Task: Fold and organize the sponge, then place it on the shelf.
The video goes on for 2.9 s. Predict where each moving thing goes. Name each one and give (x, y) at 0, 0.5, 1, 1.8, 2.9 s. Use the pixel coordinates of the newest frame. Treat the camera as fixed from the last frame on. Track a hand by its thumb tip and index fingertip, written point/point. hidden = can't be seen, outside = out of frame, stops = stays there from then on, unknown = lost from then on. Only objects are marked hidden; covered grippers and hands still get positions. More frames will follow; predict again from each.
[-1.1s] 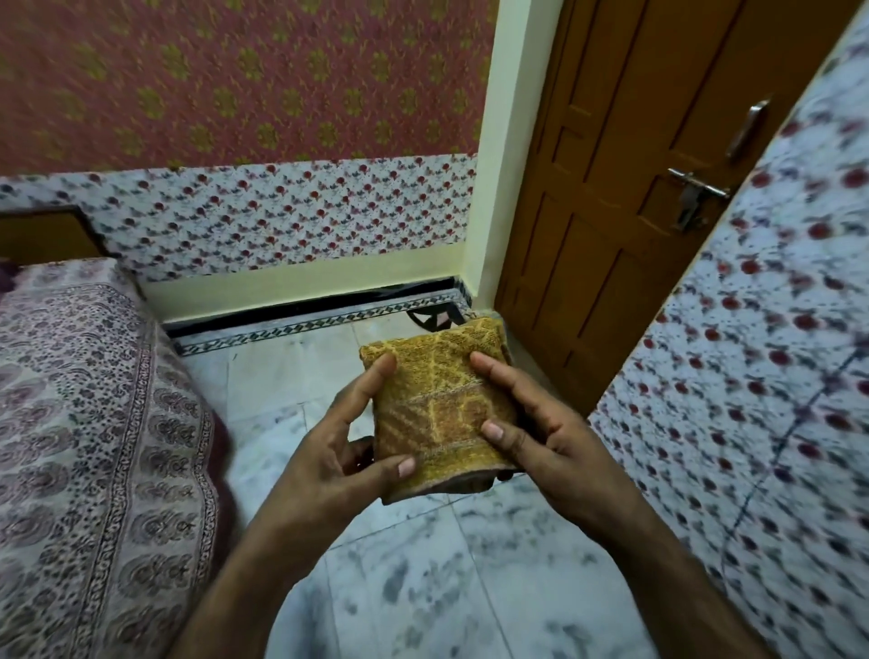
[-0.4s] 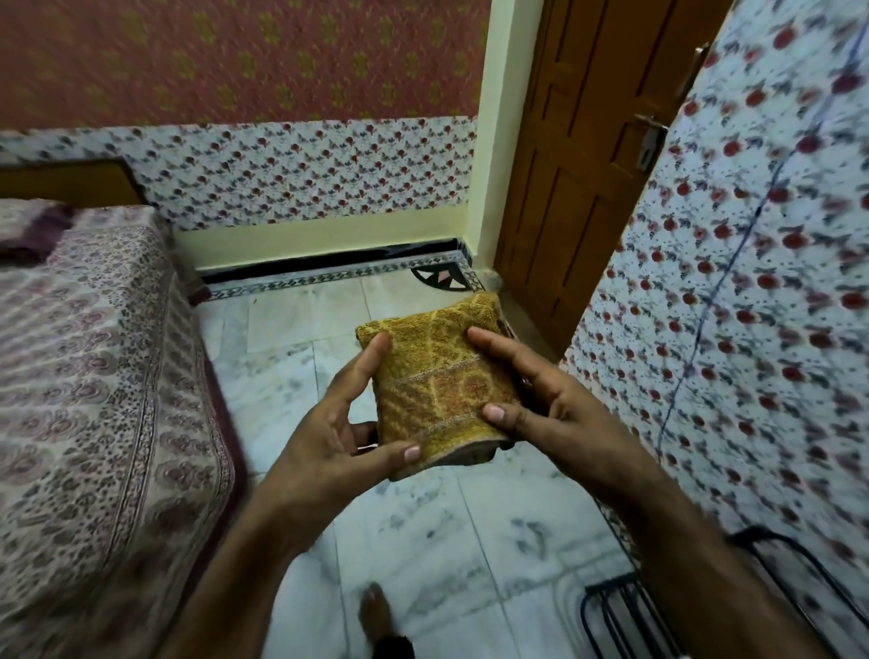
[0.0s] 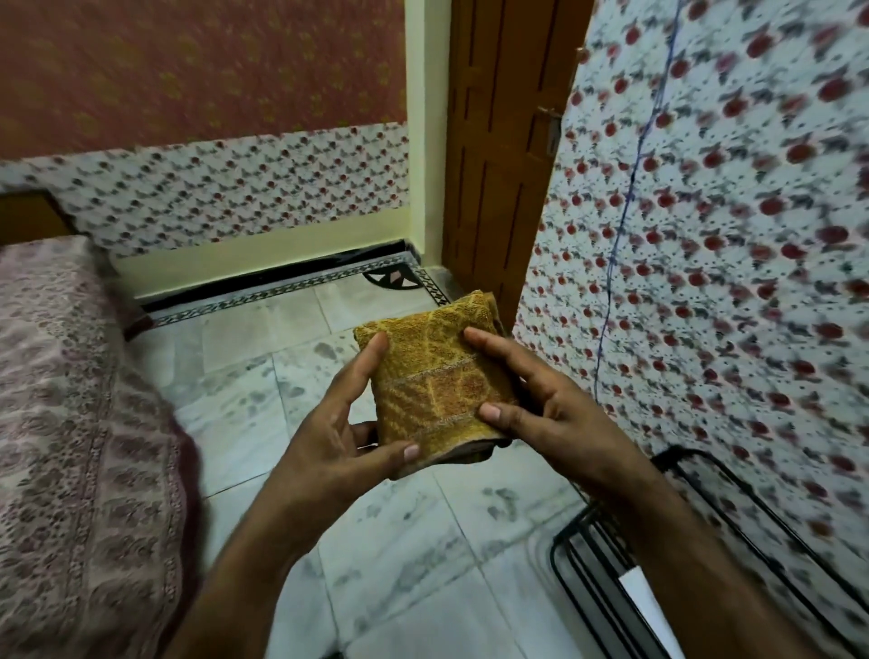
folded yellow patterned sponge cloth: (434, 382) (553, 467) (864, 557) outside outside
left hand: (430, 452)/(384, 331) (521, 528)/(514, 388) (792, 586)/(828, 465) outside outside
right hand: (484, 407)/(468, 334) (599, 510)/(603, 421) outside outside outside

